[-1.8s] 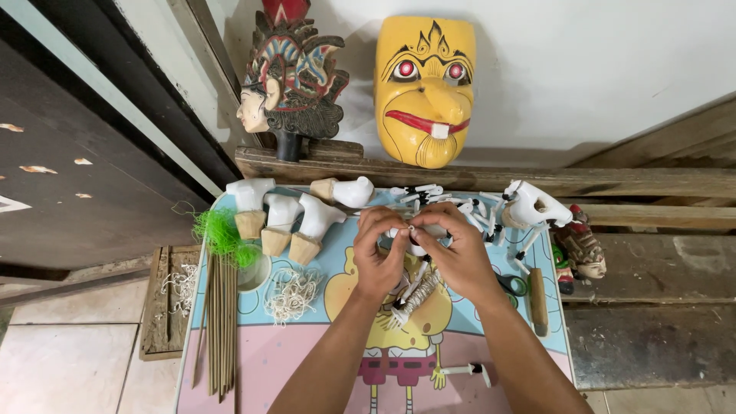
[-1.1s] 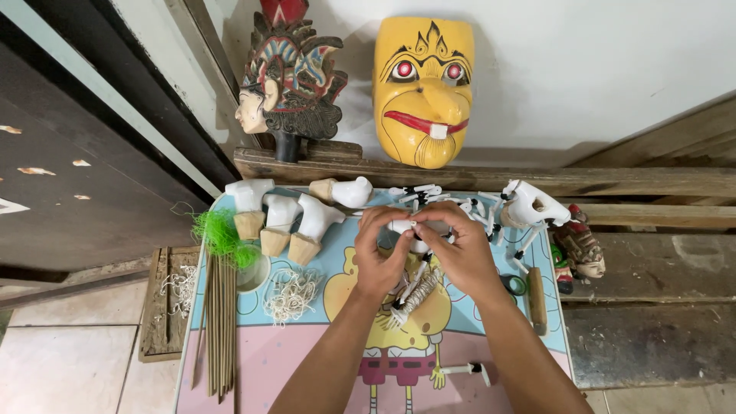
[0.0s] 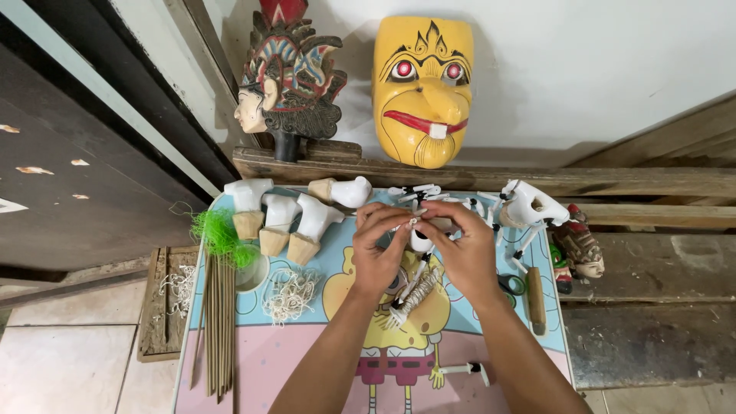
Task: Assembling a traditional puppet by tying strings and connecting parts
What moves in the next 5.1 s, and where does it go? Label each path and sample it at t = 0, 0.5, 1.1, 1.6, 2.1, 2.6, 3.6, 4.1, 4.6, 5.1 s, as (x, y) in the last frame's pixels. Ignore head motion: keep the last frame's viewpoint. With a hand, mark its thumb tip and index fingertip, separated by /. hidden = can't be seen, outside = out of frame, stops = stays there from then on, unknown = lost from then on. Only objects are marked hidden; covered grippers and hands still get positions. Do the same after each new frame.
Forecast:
left hand: (411, 221)/(415, 216) (418, 226)/(419, 224) (413, 224)/(411, 226) (412, 224)/(412, 226) (413, 228)/(412, 229) stops
right hand: (418, 222)/(422, 204) (420, 229)/(425, 219) (419, 227)/(417, 219) (424, 225)/(417, 220) (425, 223)/(420, 219) (422, 235)/(419, 227) (432, 232)/(430, 220) (431, 229)/(429, 227) (432, 229)/(427, 219) (429, 230)/(429, 233)

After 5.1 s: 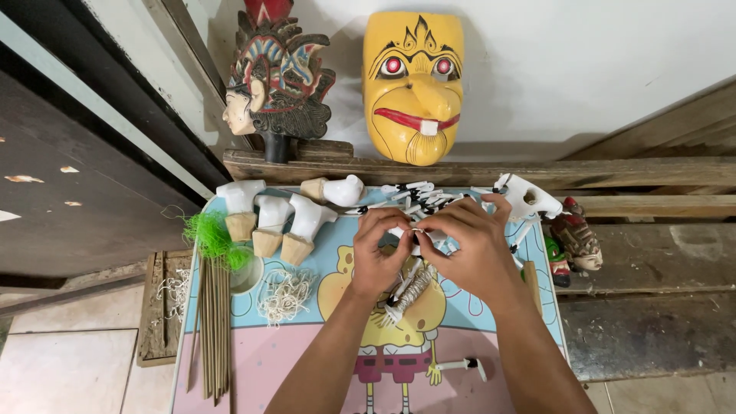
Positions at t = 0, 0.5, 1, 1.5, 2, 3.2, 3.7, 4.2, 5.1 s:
white wooden puppet torso with strung arms: (416, 241) (416, 243) (417, 242) (423, 233) (432, 231) (457, 243) (466, 244) (463, 252) (457, 256)
left hand: (411, 229)/(409, 230) (415, 232)/(411, 231) (411, 229)/(409, 229) (403, 230)/(397, 209) (406, 221)/(404, 213) (405, 230)/(406, 236) (414, 231)/(413, 234) (413, 233)/(417, 236) (425, 244)/(420, 220)
right hand: (422, 228)/(421, 231) (427, 234)/(425, 235) (434, 228)/(427, 230) (420, 243)/(416, 208) (435, 242)/(436, 196) (439, 239)/(436, 229) (454, 242)/(452, 230) (448, 238)/(449, 224) (446, 238)/(444, 225)

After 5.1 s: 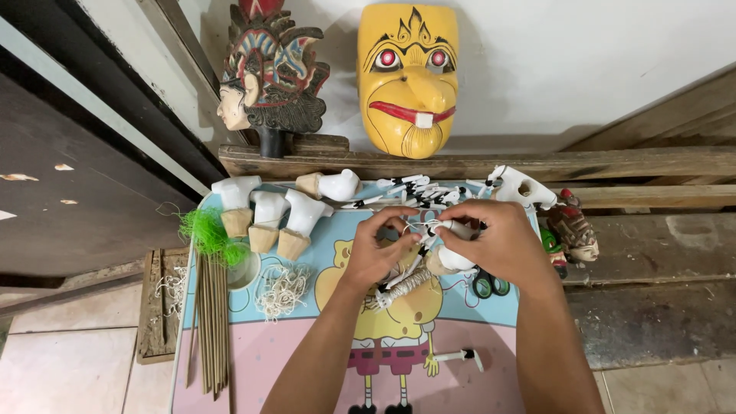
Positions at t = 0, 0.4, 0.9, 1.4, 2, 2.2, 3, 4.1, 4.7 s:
white wooden puppet torso with strung arms: (453, 248) (461, 247) (468, 248) (464, 248) (453, 243) (455, 243) (456, 234) stops
black and green scissors: (488, 281) (488, 281) (488, 281) (488, 281) (488, 281) (488, 281) (486, 277) (503, 299) (500, 284)
left hand: (422, 237)/(417, 213) (416, 229)/(421, 228) (417, 229)/(418, 225) (406, 227)/(407, 224) (403, 226)/(403, 227) stops
right hand: (442, 231)/(440, 218) (453, 227)/(450, 214) (459, 220)/(453, 210) (455, 222)/(443, 213) (438, 210)/(429, 204) (441, 206)/(430, 201) (485, 280)/(495, 277) (516, 315)/(502, 296) (512, 296)/(488, 271)

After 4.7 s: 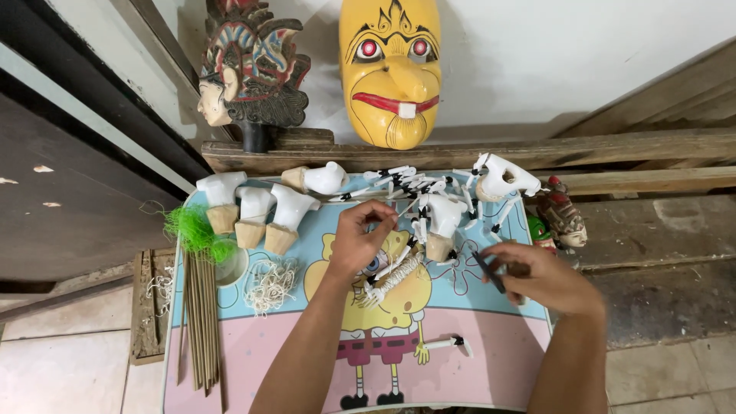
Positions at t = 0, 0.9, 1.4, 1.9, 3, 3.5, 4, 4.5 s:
black and green scissors: (488, 270) (426, 265) (419, 261) (422, 261) (423, 265) (443, 264) (475, 291) (468, 289)
left hand: (394, 218)/(396, 221) (396, 225)/(404, 216) (399, 224)/(393, 214) (401, 228)/(391, 216) (401, 230)/(388, 219) (392, 225)/(390, 218) (403, 219)/(419, 205) (409, 225)/(412, 204)
right hand: (502, 283)/(478, 259) (425, 293)/(424, 267) (427, 289)/(418, 265) (422, 281)/(414, 262) (425, 282)/(415, 275) (442, 284)/(434, 270) (493, 311)/(486, 285) (489, 311)/(484, 288)

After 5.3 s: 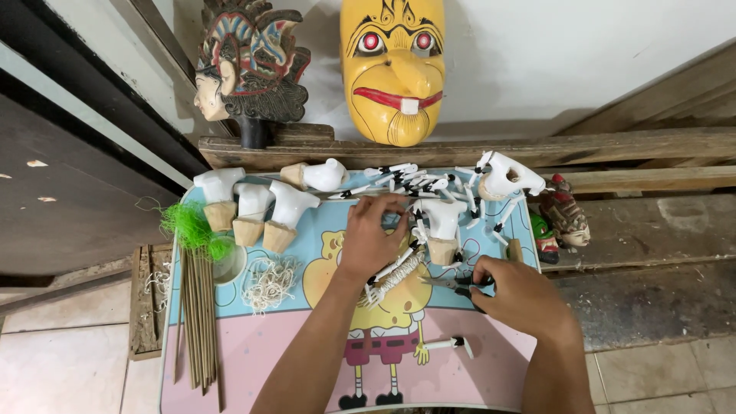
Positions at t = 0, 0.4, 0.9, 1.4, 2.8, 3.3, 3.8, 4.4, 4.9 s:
white wooden puppet torso with strung arms: (443, 228) (432, 230) (427, 225) (425, 226) (430, 226) (433, 228) stops
black and green scissors: (462, 285) (482, 275) stops
left hand: (405, 217)/(405, 201) (393, 214)/(395, 202) (404, 224)/(414, 224) (410, 228)/(418, 224) (421, 232)/(418, 211) (416, 229)/(413, 228) (409, 229)/(420, 226) (417, 223)/(416, 219) (413, 220)/(412, 220)
right hand: (471, 292)/(480, 290) (472, 270)/(479, 279) (417, 244)/(417, 219) (414, 229)/(411, 216) (428, 227)/(423, 225) (432, 233)/(432, 232) (415, 241)/(417, 240) (414, 237)/(415, 236) (426, 227)/(425, 226)

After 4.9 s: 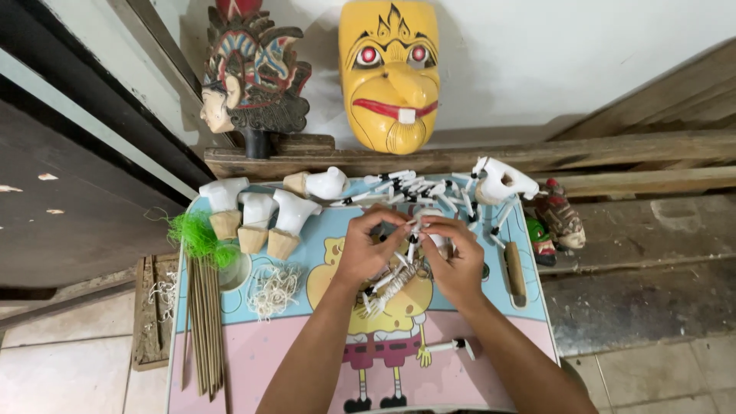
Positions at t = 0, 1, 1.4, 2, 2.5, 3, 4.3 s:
right hand: (422, 232)/(421, 231) (417, 222)/(415, 216) (417, 223)/(414, 216) (415, 225)/(416, 216) (421, 230)/(418, 224) (408, 242)/(404, 240) (412, 244)/(409, 248)

